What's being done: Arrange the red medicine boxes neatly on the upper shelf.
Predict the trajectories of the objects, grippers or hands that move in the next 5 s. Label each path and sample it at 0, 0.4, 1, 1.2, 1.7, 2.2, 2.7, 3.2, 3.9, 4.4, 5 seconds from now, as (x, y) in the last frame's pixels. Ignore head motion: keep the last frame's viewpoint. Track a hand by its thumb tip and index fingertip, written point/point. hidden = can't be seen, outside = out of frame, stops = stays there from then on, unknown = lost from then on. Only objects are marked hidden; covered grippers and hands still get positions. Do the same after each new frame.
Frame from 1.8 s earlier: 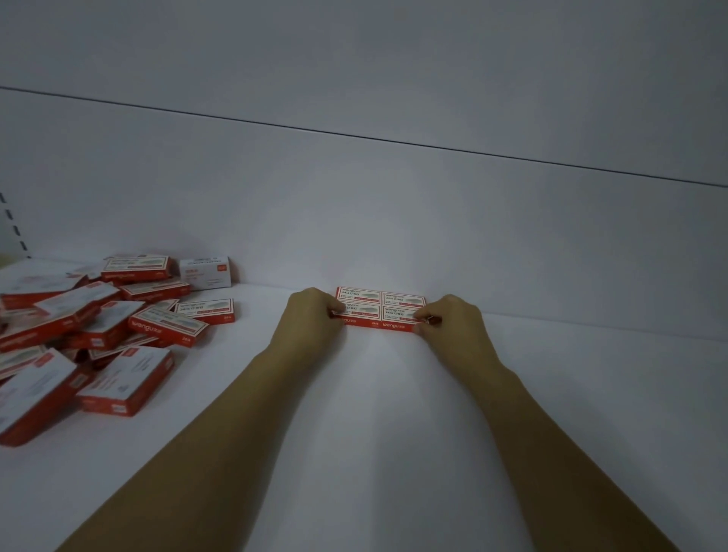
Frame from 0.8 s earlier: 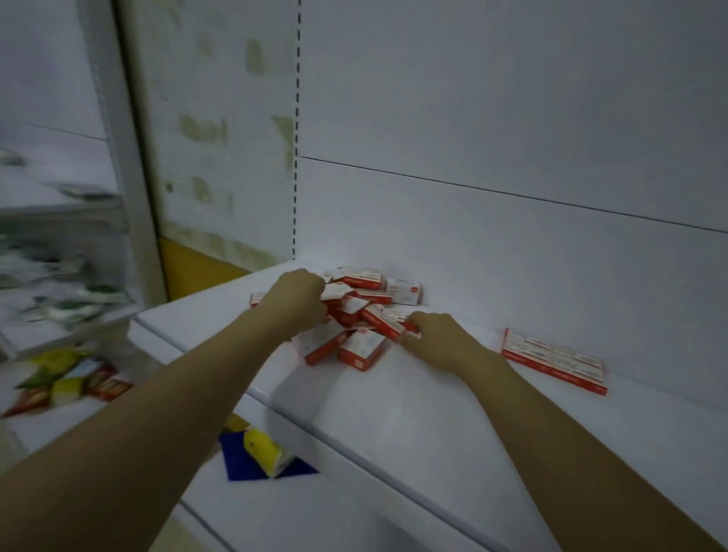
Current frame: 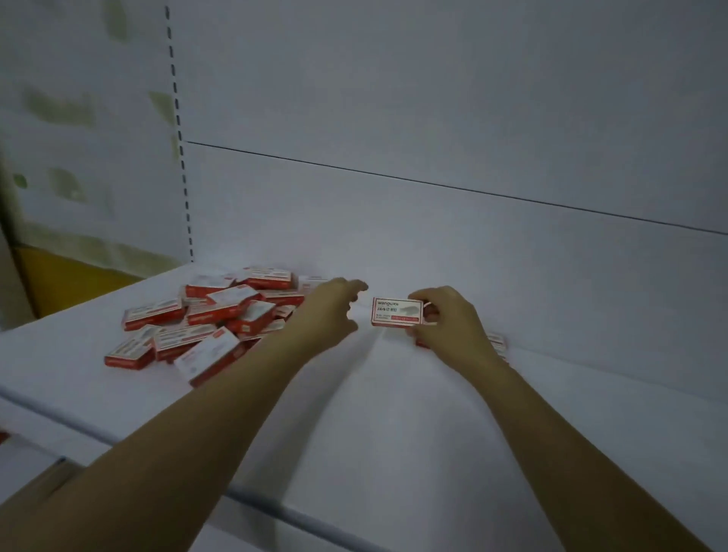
red and white printed box: (397, 312) (480, 339) (478, 331) (480, 331) (473, 326) (477, 324) (484, 330) (483, 333) (481, 307) (483, 330) (455, 356)
left hand: (356, 323)/(367, 282) (452, 341)/(461, 317) (461, 330)/(457, 309) (459, 310)/(460, 321) (453, 302)/(456, 317) (473, 360)/(471, 329) (463, 344)/(465, 313) (481, 351)/(477, 310) (451, 312)/(449, 282) (463, 330)/(458, 324) (432, 358)/(431, 342)
right hand: (407, 328)/(407, 300) (489, 354)/(493, 326) (497, 329)/(493, 325) (499, 315)/(485, 336) (496, 316)/(476, 329) (463, 335)/(469, 303) (487, 360)/(489, 327) (484, 351)/(491, 325) (497, 323)/(506, 292) (503, 321)/(487, 334) (464, 372)/(466, 348)

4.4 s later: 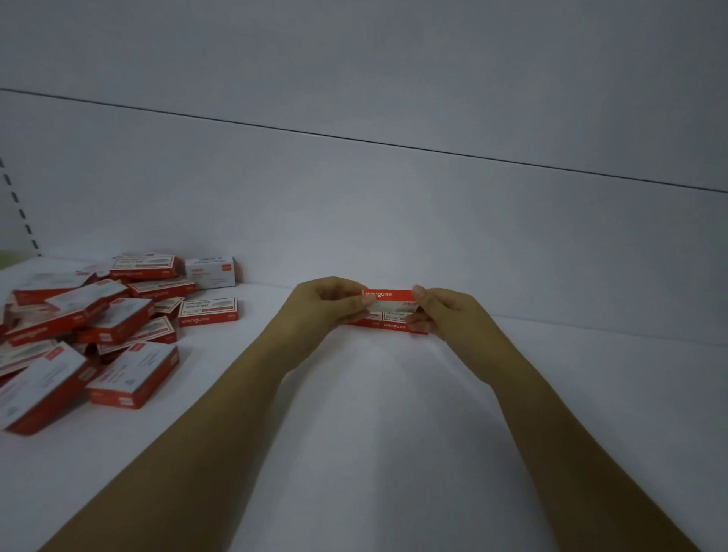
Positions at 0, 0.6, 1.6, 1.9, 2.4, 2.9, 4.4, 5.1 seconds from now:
red and white printed box: (389, 299) (363, 332) (354, 331) stops
red and white printed box: (208, 310) (208, 310) (208, 310) (208, 310) (209, 307) (333, 294) (392, 283) (394, 285)
left hand: (372, 301)/(368, 294) (344, 335)/(342, 318) (264, 315)/(270, 307) (144, 301)/(148, 291) (114, 294)/(121, 286) (315, 306)/(310, 273) (378, 311)/(377, 293) (386, 303)/(378, 266)
right hand: (413, 286)/(400, 301) (379, 346)/(379, 319) (345, 320)/(350, 306) (261, 320)/(264, 298) (217, 315)/(223, 295) (340, 302)/(340, 273) (411, 269)/(411, 253) (403, 313)/(409, 280)

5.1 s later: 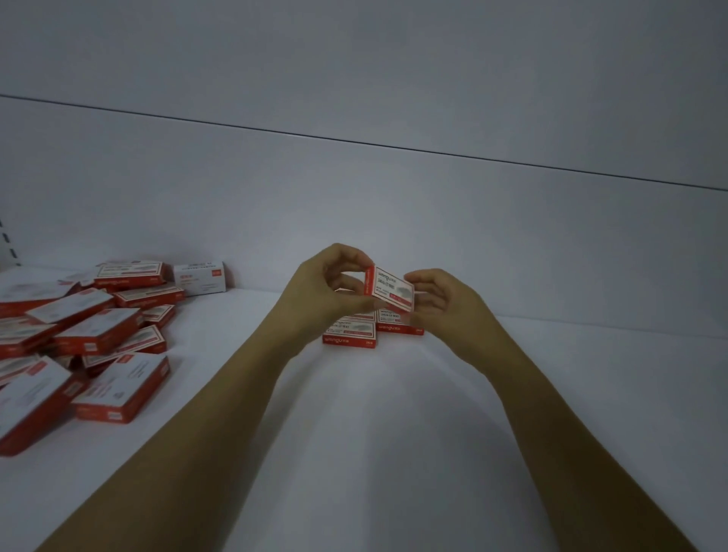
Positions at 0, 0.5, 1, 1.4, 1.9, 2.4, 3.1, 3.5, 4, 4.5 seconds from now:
red and white printed box: (390, 288) (391, 283) (390, 279) (390, 303) (406, 343) (401, 337) stops
white box with red sides: (122, 387) (122, 387) (122, 387) (122, 387) (122, 387) (122, 387) (122, 387) (122, 387) (179, 380) (348, 326)
left hand: (381, 305)/(372, 268) (379, 298)/(368, 263) (371, 295)/(363, 258) (370, 312)/(367, 275) (350, 344)/(337, 309) (339, 338)/(333, 325) (294, 331)/(288, 307) (46, 342)/(34, 330) outside (322, 354)/(319, 296)
right hand: (399, 315)/(403, 281) (403, 297)/(411, 267) (405, 292)/(411, 258) (404, 319)/(404, 284) (419, 353)/(420, 325) (413, 348)/(414, 327) (374, 333)/(378, 301) (202, 363)/(134, 335) (201, 380)/(164, 352) (336, 338)/(342, 290)

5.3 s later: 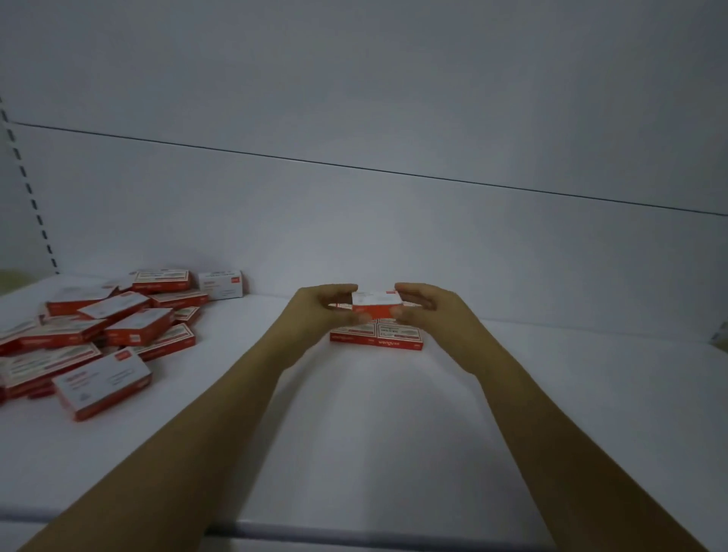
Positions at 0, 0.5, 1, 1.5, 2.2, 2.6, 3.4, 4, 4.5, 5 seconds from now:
white box with red sides: (377, 303) (370, 306) (360, 307) (410, 308) (558, 296) (547, 323) (501, 324) (501, 323) stops
left hand: (368, 318)/(360, 287) (357, 292)/(356, 316) (363, 349)/(369, 314) (410, 322)/(410, 278) (530, 314)/(541, 278) (544, 327)/(527, 297) (493, 325)/(483, 324) (486, 322)/(478, 314) (459, 329)/(451, 318) (403, 349)/(393, 340)
right hand: (392, 308)/(393, 286) (384, 283)/(378, 305) (349, 326)/(343, 275) (404, 337)/(412, 294) (568, 305)/(581, 277) (566, 334)/(560, 306) (517, 327)/(509, 310) (520, 326)/(508, 307) (542, 339)/(533, 325) (484, 342)/(474, 326)

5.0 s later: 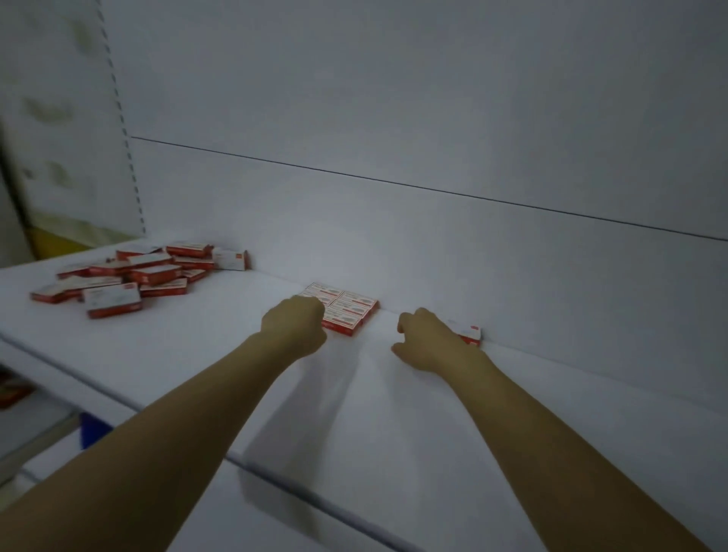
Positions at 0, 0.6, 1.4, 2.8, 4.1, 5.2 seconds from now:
white box with red sides: (113, 299) (113, 299) (111, 303) (365, 298) (352, 297) (343, 284)
left hand: (316, 327)/(316, 319) (184, 305)/(185, 302) (50, 274)/(59, 268) (340, 301)/(354, 271) (336, 279)/(336, 295) (331, 298)/(337, 266)
right hand: (396, 338)/(401, 325) (252, 323)/(258, 308) (118, 307)/(110, 274) (371, 314)/(375, 281) (364, 282)/(363, 301) (343, 301)/(358, 277)

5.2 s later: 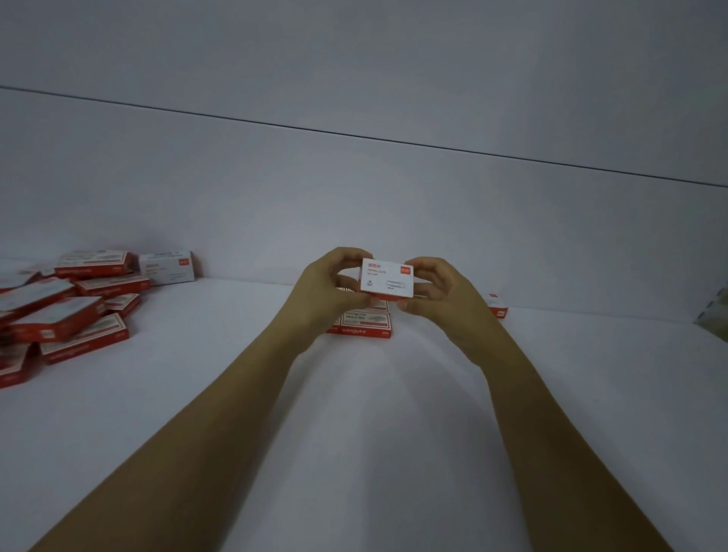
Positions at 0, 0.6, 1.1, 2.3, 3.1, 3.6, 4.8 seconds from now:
white box with red sides: (387, 279) (391, 279) (394, 265) (383, 286) (392, 293) (404, 301) (532, 315)
left hand: (382, 300)/(374, 258) (392, 295)/(383, 255) (364, 276)/(370, 238) (374, 264)/(361, 299) (378, 310)/(373, 274) (393, 323)/(382, 285) (474, 309)/(458, 293)
right hand: (395, 301)/(403, 267) (390, 300)/(406, 266) (403, 278)/(421, 252) (403, 269)/(392, 297) (400, 312)/(409, 280) (407, 315)/(413, 276) (539, 326)/(537, 301)

